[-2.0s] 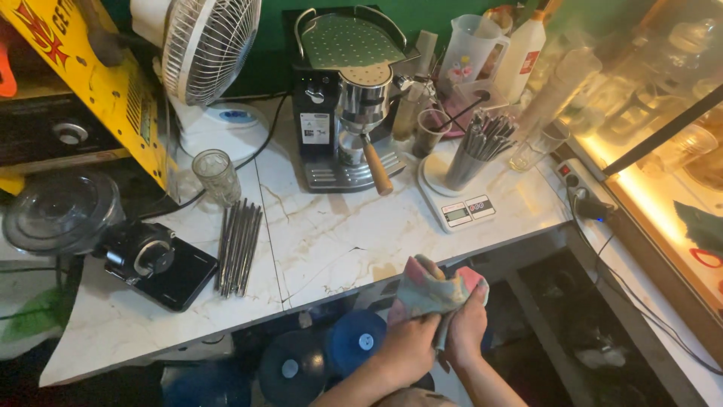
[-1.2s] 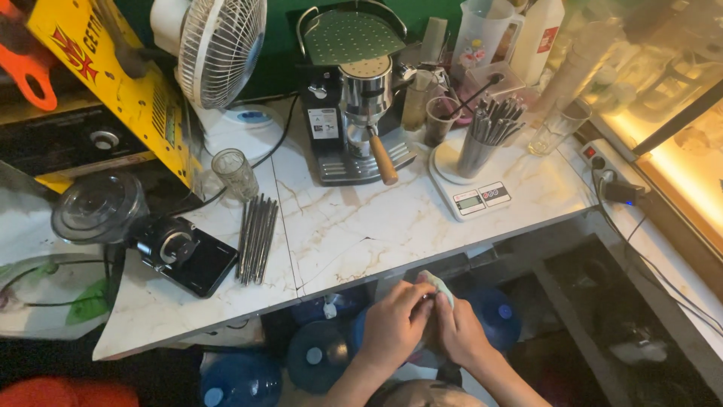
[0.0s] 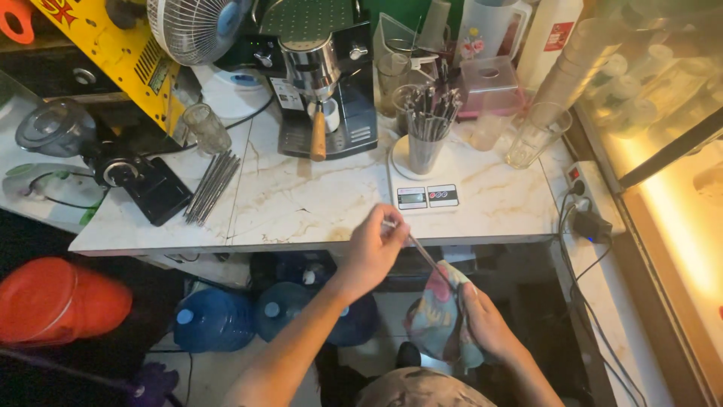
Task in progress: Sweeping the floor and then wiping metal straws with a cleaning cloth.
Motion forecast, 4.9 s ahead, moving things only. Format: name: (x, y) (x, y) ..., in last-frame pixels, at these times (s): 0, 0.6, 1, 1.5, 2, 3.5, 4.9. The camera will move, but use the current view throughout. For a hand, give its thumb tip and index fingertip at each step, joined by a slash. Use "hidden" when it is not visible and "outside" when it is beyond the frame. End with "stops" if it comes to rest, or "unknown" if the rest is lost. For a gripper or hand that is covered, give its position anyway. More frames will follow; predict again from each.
patterned cleaning cloth: (441, 317) (470, 323) (480, 325) (455, 293) (437, 321) (420, 294) (366, 258)
metal straw: (418, 248) (437, 64) hidden hidden hidden hidden hidden
metal straw: hidden hidden hidden hidden (253, 200) (310, 254) (350, 251)
left hand: (406, 227)/(399, 222) (431, 70)/(425, 60) (407, 161)/(397, 144) (236, 197)/(225, 185) (251, 203)/(246, 199) (304, 271)/(306, 264) (337, 289)/(338, 291)
right hand: (464, 287)/(440, 285) (491, 299)/(470, 301) (502, 297)/(483, 298) (492, 295)/(479, 285) (471, 335)/(461, 323) (451, 284)/(434, 286) (402, 257)/(398, 289)

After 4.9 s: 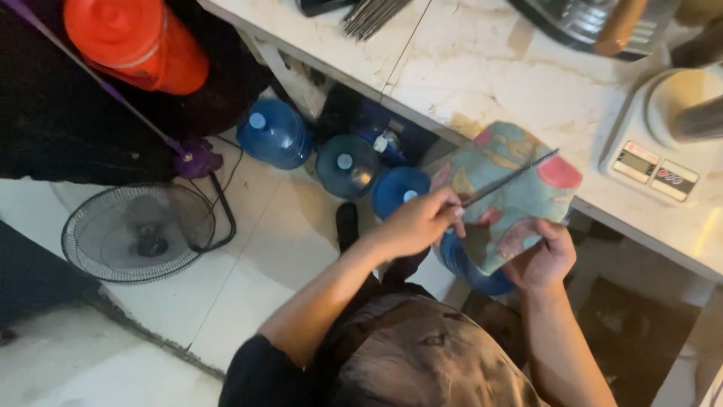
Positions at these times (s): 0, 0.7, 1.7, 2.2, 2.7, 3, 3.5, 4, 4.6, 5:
patterned cleaning cloth: (506, 194) (462, 171) (489, 235) (581, 264) (580, 266) (581, 266) (576, 257) (571, 258) (511, 232) (492, 222)
metal straw: (505, 181) (486, 185) (503, 199) outside hidden hidden hidden hidden hidden hidden
metal straw: hidden hidden hidden hidden hidden hidden hidden hidden (400, 5) (420, 11)
left hand: (461, 212)/(458, 213) (413, 202)/(421, 203) (489, 193)/(494, 185) outside outside outside outside (454, 87)/(448, 70) (391, 30)/(386, 14) (400, 26)/(400, 13)
right hand: (554, 221)/(525, 251) (495, 179)/(479, 180) (496, 239)/(494, 225) (593, 269)/(580, 258) (602, 276)/(593, 262) (605, 274)/(596, 259) (599, 269)/(585, 265) (620, 271)/(588, 248) (563, 244)/(542, 222) (538, 243)/(518, 222)

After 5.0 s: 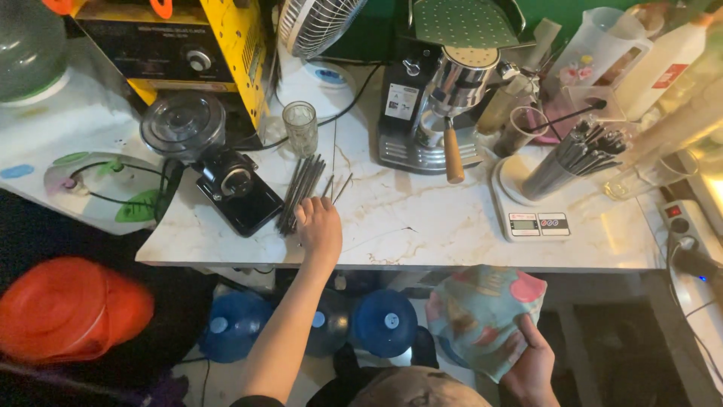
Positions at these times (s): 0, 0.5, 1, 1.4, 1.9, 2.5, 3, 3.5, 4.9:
patterned cleaning cloth: (483, 317) (457, 306) (437, 286) (448, 288) (441, 297) (449, 296) (481, 318) (556, 313) (554, 307)
metal straw: (337, 197) (450, 308) (446, 318) (433, 301) (435, 304) (437, 307) (467, 296) (592, 135) hidden
left hand: (328, 212)/(322, 204) (424, 306)/(421, 301) (429, 338)/(427, 344) (433, 321)/(428, 323) (437, 358)/(438, 349) (420, 289)/(416, 290) (465, 282)/(453, 283) (561, 123)/(553, 116) (658, 216)/(668, 179)
right hand: (526, 316)/(499, 304) (506, 307)/(468, 297) (505, 289)/(474, 277) (473, 308)/(445, 305) (453, 294)/(451, 291) (466, 297)/(456, 289) (495, 301)/(482, 295) (600, 302)/(574, 288) (606, 293)/(573, 300)

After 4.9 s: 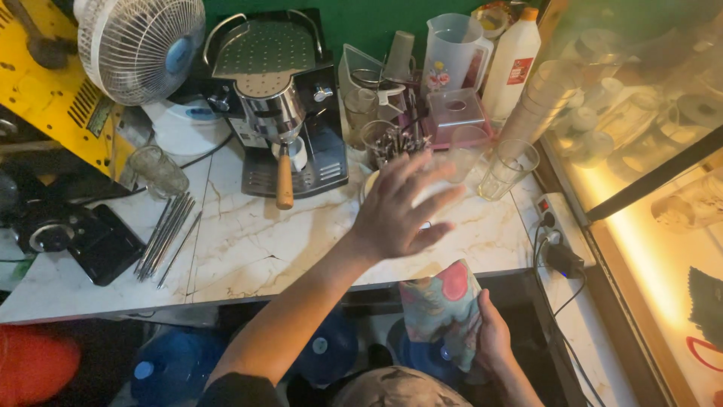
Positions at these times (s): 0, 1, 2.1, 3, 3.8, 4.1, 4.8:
patterned cleaning cloth: (443, 311) (369, 326) (314, 309) (316, 329) (420, 316) (452, 315) (447, 295)
metal straw: (180, 249) (205, 230) hidden (250, 306) (299, 162) (392, 124) hidden
left hand: (446, 223)/(449, 184) (212, 240)/(202, 227) (242, 322)/(250, 311) (241, 293)/(255, 291) (313, 151)/(305, 125) (396, 130)/(395, 99) (423, 181)/(415, 142)
right hand: (489, 291)/(463, 300) (404, 321)/(386, 309) (303, 313)/(304, 300) (320, 317)/(319, 309) (434, 313)/(432, 298) (466, 311)/(461, 296) (467, 291)/(460, 286)

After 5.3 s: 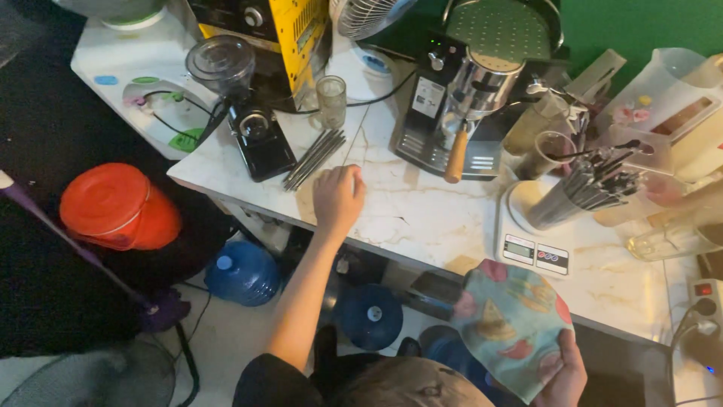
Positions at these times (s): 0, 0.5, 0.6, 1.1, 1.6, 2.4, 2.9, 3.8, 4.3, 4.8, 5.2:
patterned cleaning cloth: (511, 326) (443, 311) (434, 308) (439, 302) (407, 300) (437, 306) (485, 313) (532, 333) (534, 332) (526, 327) (493, 314)
metal straw: hidden hidden hidden (408, 240) (401, 318) (439, 290) (475, 293) hidden hidden hidden hidden
left hand: (358, 178)/(357, 172) (326, 173)/(324, 163) (325, 171)/(321, 156) (375, 254)/(371, 260) (363, 338)/(372, 338) (436, 261)/(441, 258) (471, 247)/(481, 259) (615, 146)/(617, 135) (654, 199)/(622, 142) (634, 286)/(643, 242) (356, 192)/(346, 175)
right hand: (571, 324)/(531, 285) (488, 310)/(471, 289) (478, 309)/(462, 287) (479, 324)/(459, 309) (436, 303)/(439, 288) (453, 315)/(443, 305) (487, 319)/(483, 312) (558, 340)/(546, 322) (562, 335)/(549, 320) (567, 329)/(554, 313) (540, 316)/(521, 310)

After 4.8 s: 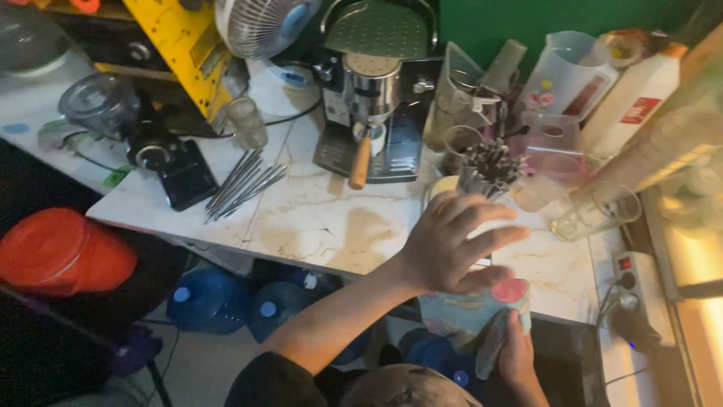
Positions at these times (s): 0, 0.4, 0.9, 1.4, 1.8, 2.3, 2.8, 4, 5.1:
patterned cleaning cloth: (477, 317) (446, 308) (374, 313) (368, 290) (367, 285) (355, 326) (376, 315) (446, 321) (411, 303)
metal straw: hidden hidden hidden (367, 291) (347, 297) (323, 305) (340, 289) (499, 111) hidden
left hand: (511, 270)/(517, 224) (282, 206)/(270, 191) (269, 193)/(270, 185) (338, 310)/(345, 309) (315, 307)/(321, 306) (291, 314)/(308, 304) (319, 291)/(332, 281) (491, 131)/(494, 103) (257, 210)/(250, 198)
right hand: (514, 313)/(503, 299) (487, 304)/(472, 300) (417, 311)/(398, 310) (394, 302)/(383, 302) (367, 287)/(368, 270) (353, 321)/(352, 312) (374, 305)/(372, 296) (470, 313)/(453, 305) (442, 286)/(435, 275)

